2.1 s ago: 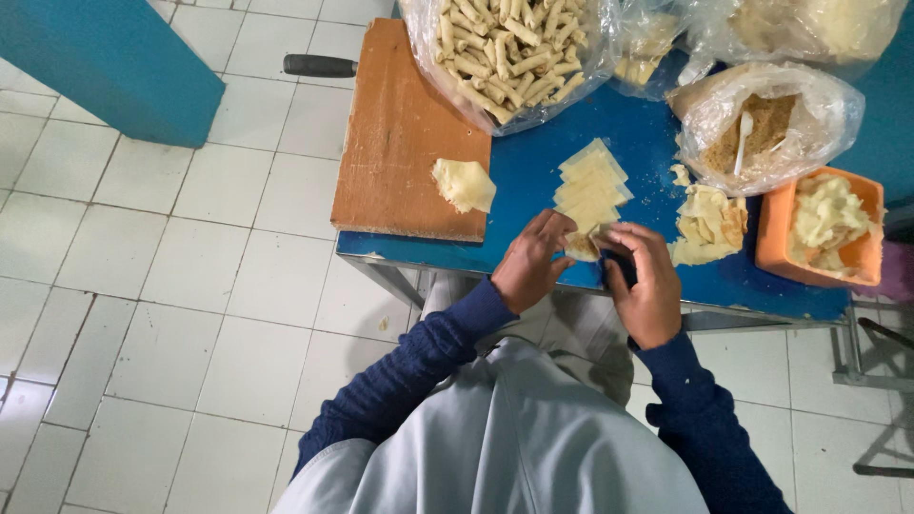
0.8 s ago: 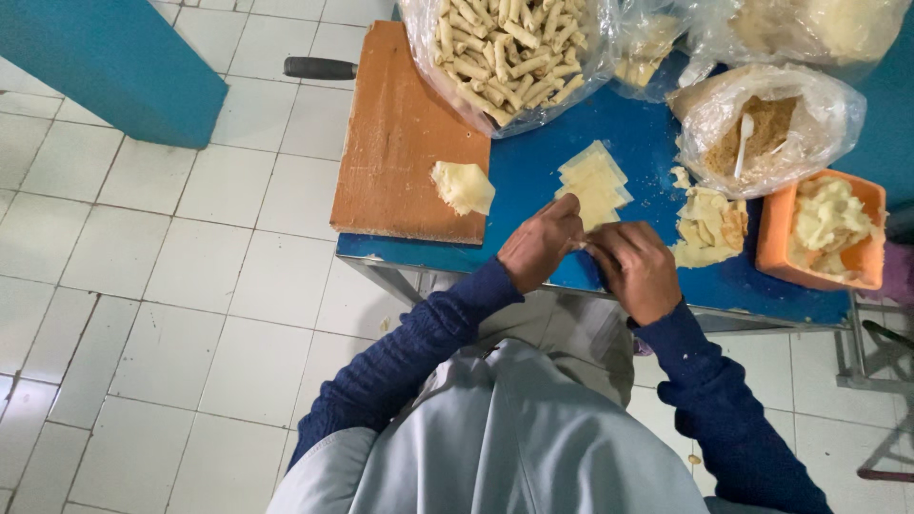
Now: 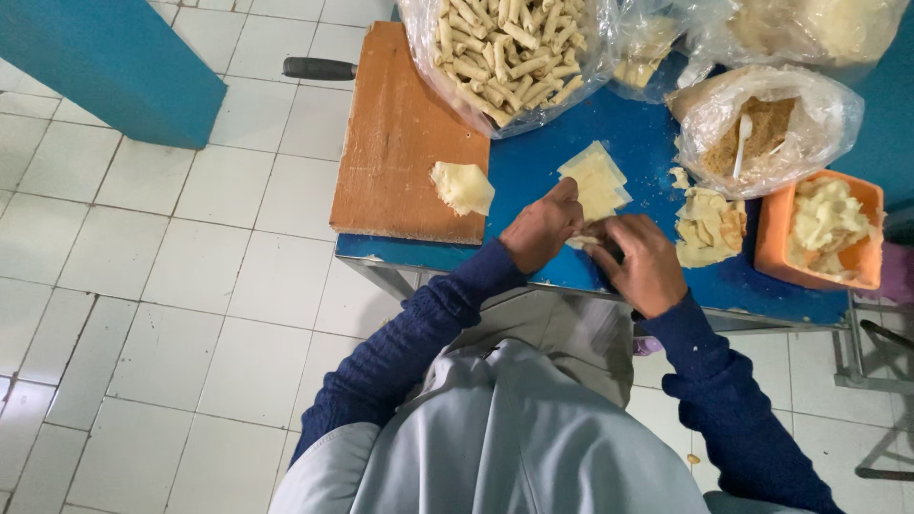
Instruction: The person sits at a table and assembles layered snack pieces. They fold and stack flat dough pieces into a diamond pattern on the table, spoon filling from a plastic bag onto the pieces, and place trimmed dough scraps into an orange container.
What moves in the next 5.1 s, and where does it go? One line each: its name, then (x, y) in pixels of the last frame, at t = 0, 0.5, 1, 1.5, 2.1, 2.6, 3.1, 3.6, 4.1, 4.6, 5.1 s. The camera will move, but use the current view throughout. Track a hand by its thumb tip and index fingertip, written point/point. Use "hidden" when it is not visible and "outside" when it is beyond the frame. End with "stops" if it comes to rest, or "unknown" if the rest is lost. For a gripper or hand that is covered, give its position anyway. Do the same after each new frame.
white plastic spoon: (741, 143) (741, 143) (741, 143) (741, 143) (755, 156) (747, 167) (680, 223) (610, 239) (609, 240) (752, 156) (740, 143)
thin pale dough wrapper: (584, 241) (587, 237) (588, 210) (566, 45) hidden hidden hidden hidden hidden hidden hidden
left hand: (578, 227)/(572, 226) (577, 230)/(575, 223) (572, 274)/(582, 243) (574, 269)/(584, 242) (566, 269)/(582, 247) (570, 265)/(576, 240) (563, 240)/(556, 225) (562, 228)/(558, 225) (566, 233)/(566, 219) (567, 244)/(576, 220) (567, 231)/(574, 216)
right hand: (589, 246)/(593, 232) (605, 251)/(599, 225) (620, 212)/(591, 166) (635, 75)/(658, 13) (764, 180)/(764, 170) (767, 198)/(765, 189) (710, 257)/(704, 240) (657, 274)/(642, 250) (661, 274)/(646, 254) (763, 188)/(771, 172) (617, 268)/(615, 250)

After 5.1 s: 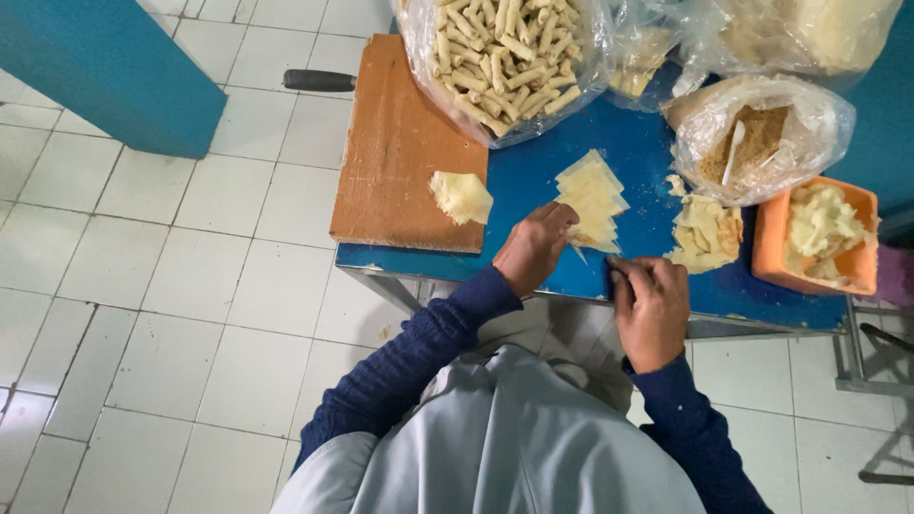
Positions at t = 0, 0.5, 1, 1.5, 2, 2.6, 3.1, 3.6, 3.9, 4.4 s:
white plastic spoon: (734, 150) (734, 150) (734, 150) (734, 150) (734, 150) (734, 150) (734, 150) (737, 149) (738, 149) (759, 168)
thin pale dough wrapper: (591, 234) (584, 239) (585, 234) (585, 234) (582, 235) (586, 227) (583, 202) hidden hidden hidden
left hand: (566, 238)/(572, 223) (570, 251)/(575, 237) (572, 229)/(580, 227) (576, 236)/(577, 233) (576, 241)/(580, 228) (561, 259)/(578, 232) (562, 264)/(581, 238) (556, 267)/(589, 243) (567, 244)/(570, 223) (557, 227)/(551, 215)
right hand: (616, 274)/(613, 257) (599, 250)/(599, 239) (597, 234)/(601, 229) (591, 243)/(596, 232) (591, 231)/(596, 224) (604, 245)/(590, 219) (596, 215)/(596, 167) (732, 79)/(725, 55) (727, 181)/(750, 175) (768, 202)/(768, 191)

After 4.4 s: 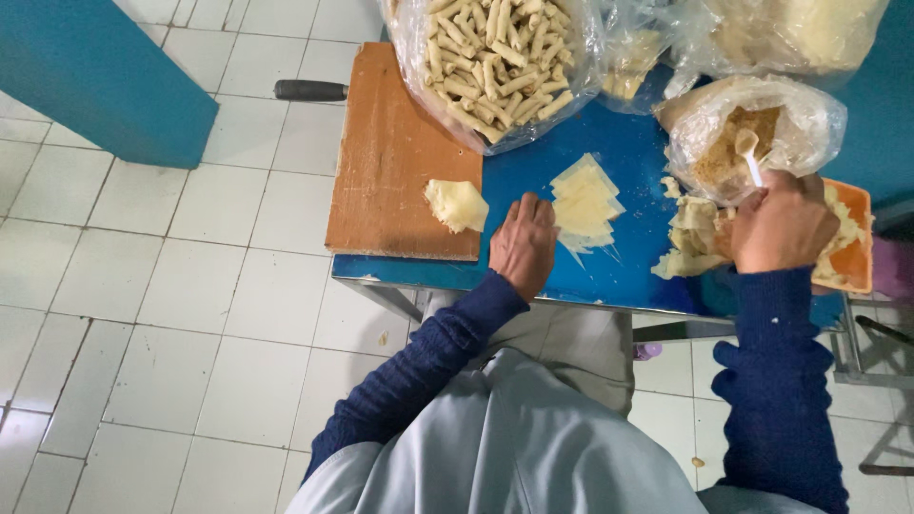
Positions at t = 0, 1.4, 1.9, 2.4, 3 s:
white plastic spoon: (753, 166) (606, 234) (682, 213) (724, 151) (724, 151)
left hand: (554, 230)/(547, 218) (558, 224)/(553, 207) (566, 226)/(566, 211) (566, 230)/(573, 212) (563, 226)/(572, 215)
right hand: (763, 200)/(762, 188) (661, 262)/(642, 246) (726, 249)/(718, 234) (645, 257)/(629, 240) (595, 249)/(606, 227)

